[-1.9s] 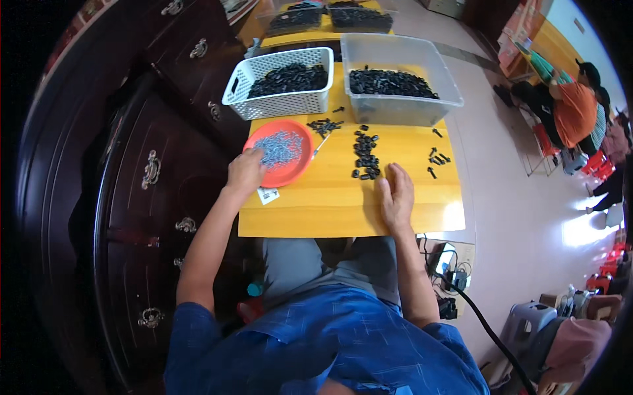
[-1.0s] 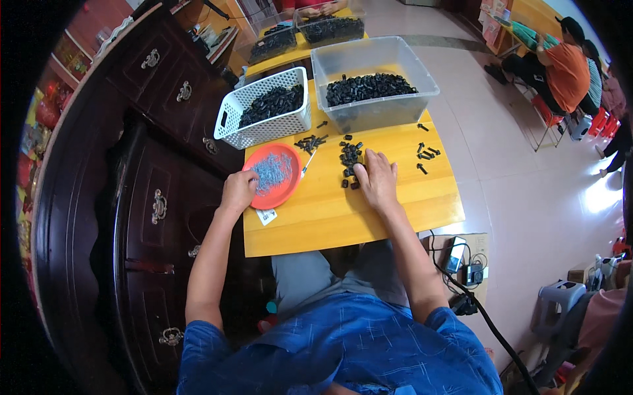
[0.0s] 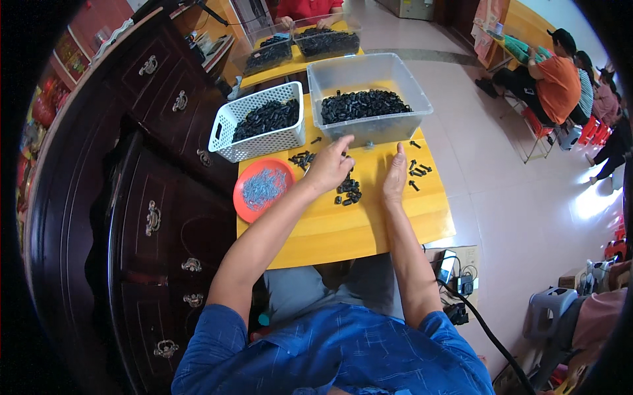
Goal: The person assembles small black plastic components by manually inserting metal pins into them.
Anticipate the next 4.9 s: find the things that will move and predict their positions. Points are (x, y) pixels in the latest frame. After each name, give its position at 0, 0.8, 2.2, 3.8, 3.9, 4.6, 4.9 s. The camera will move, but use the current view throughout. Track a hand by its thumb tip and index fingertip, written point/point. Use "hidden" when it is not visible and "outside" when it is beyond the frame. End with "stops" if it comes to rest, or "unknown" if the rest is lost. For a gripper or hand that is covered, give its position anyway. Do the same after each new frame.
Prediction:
small black plastic housing: (346, 202) (346, 202) (346, 202) hidden hidden (336, 214) (339, 217)
left hand: (354, 167)/(354, 148) (331, 245)/(334, 235) (333, 246)/(334, 239) (347, 216)/(346, 206) (350, 213)/(348, 202) (333, 217)/(336, 214) (336, 219)/(339, 213)
right hand: (400, 154)/(398, 144) (376, 152)/(380, 145) (392, 160)/(399, 146) (383, 204)/(383, 198) (382, 206)/(381, 201) (361, 211)/(360, 206) (349, 213)/(347, 208)

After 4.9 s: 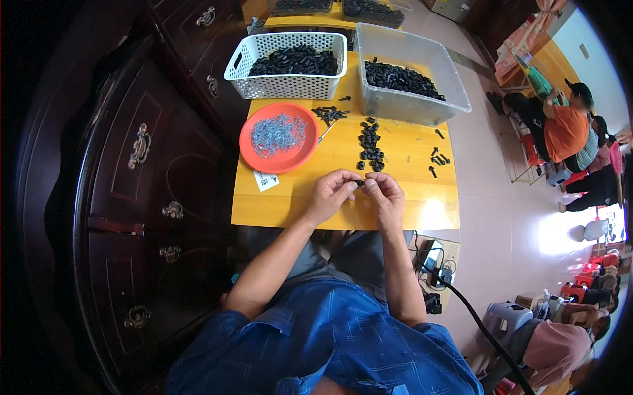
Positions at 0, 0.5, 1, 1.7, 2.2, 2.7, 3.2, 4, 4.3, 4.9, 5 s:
small black plastic housing: (359, 184) (356, 179) (351, 175) (351, 175) (353, 180) (355, 182) (357, 185) (357, 184) (353, 183) (331, 165) hidden
small black plastic cap: hidden hidden hidden hidden (362, 180) (360, 184) (360, 186) (357, 185) (353, 184) (331, 166) hidden
left hand: (354, 185)/(359, 180) (352, 181)/(356, 176) (346, 177)/(351, 172) (346, 178)/(351, 172) (347, 179)/(354, 174) (348, 181)/(354, 177) (353, 185)/(358, 181) (354, 193)/(360, 173) (353, 188)/(356, 172) (332, 168)/(337, 154) (314, 95)/(311, 71)
right hand: (369, 182)/(368, 177) (362, 184)/(362, 175) (387, 169)/(387, 161) (388, 173)/(394, 170) (367, 180)/(366, 176) (363, 186)/(363, 181) (364, 187)/(365, 187) (360, 188)/(357, 186) (362, 181)/(354, 182) (377, 175)/(377, 170) (374, 174)/(376, 168)

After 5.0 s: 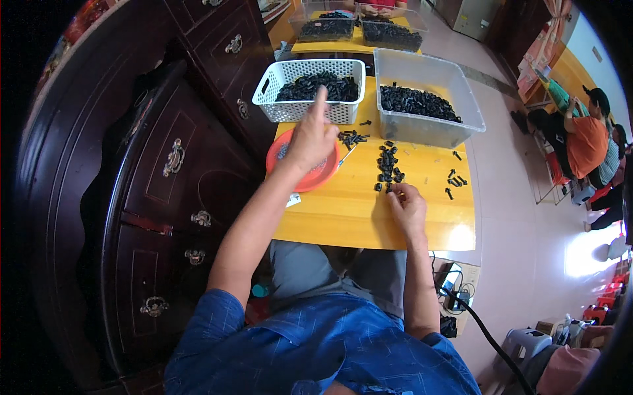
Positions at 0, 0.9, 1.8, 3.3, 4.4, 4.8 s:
small black plastic housing: (389, 190) hidden (363, 202) (370, 203) (366, 198) (366, 198)
left hand: (333, 120)/(329, 98) (357, 204)/(360, 198) (365, 205)/(365, 202) (366, 207)/(371, 199) (363, 200)/(367, 194) (363, 200)/(366, 194)
right hand: (391, 195)/(394, 189) (394, 192)/(398, 191) (406, 184)/(413, 178) (377, 205)/(378, 205) (391, 191)/(391, 188) (377, 204)/(376, 200)

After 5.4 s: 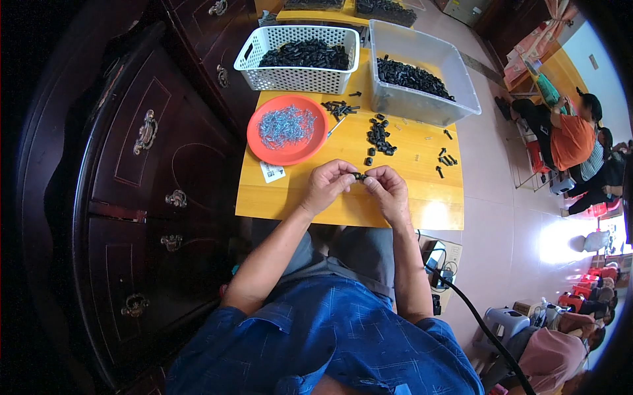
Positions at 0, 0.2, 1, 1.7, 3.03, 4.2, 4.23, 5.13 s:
small black plastic housing: (357, 176) (358, 177) (358, 182) (359, 178) (340, 189) (334, 183) (333, 181) (338, 187)
small black plastic cap: (363, 178) (363, 178) (359, 183) (360, 179) (340, 190) (334, 184) (333, 182) (338, 188)
left hand: (352, 178)/(355, 172) (353, 179)/(356, 174) (353, 181)/(355, 179) (357, 186)/(367, 167) (346, 198)/(350, 188) (338, 190)/(340, 180) (339, 190)/(341, 180) (343, 194)/(345, 181)
right hand: (367, 179)/(368, 176) (367, 181)/(368, 178) (362, 183)/(364, 184) (360, 184)/(357, 181) outside unknown

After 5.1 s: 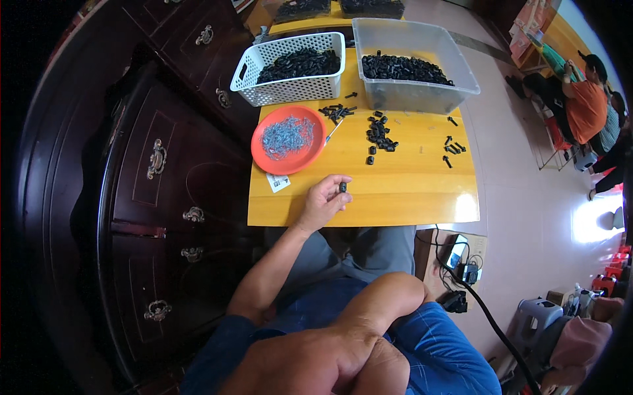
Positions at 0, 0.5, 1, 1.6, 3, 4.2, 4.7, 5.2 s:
small black plastic housing: (342, 188) (340, 185) (341, 183) (354, 192) (354, 202) hidden hidden hidden
small black plastic cap: (342, 189) (340, 186) (341, 184) (354, 194) (355, 202) hidden hidden hidden
small black plastic housing: (370, 160) (370, 160) (370, 160) (370, 160) (370, 160) hidden (351, 181) (351, 176)
left hand: (348, 195)/(349, 182) (348, 192)/(348, 178) (347, 191)/(347, 176) (361, 202)/(359, 182) (354, 208)/(355, 199) (361, 181)/(362, 170) (351, 185)/(352, 178) (352, 181)/(353, 174)

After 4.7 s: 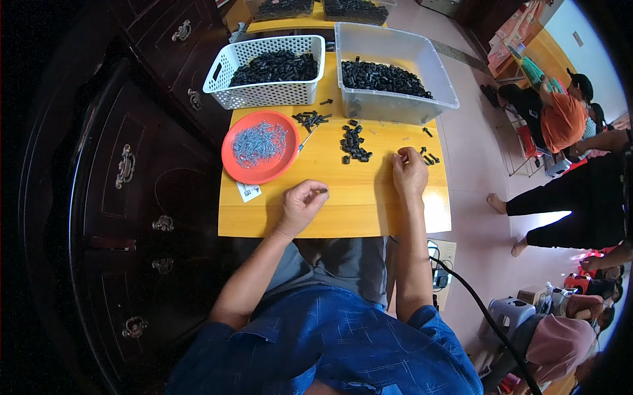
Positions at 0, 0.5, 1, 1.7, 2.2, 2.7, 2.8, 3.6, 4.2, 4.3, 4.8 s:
small black plastic cap: hidden hidden hidden hidden (370, 154) (379, 156) (374, 159) (337, 182) (331, 186) stops
right hand: (395, 155)/(400, 155) (396, 164)/(403, 166) (359, 180)/(359, 179) (332, 192)/(334, 194) (377, 157)/(376, 147) (378, 158)/(381, 157) (375, 161)/(374, 160) (340, 180)/(338, 178) (335, 188)/(334, 186) stops

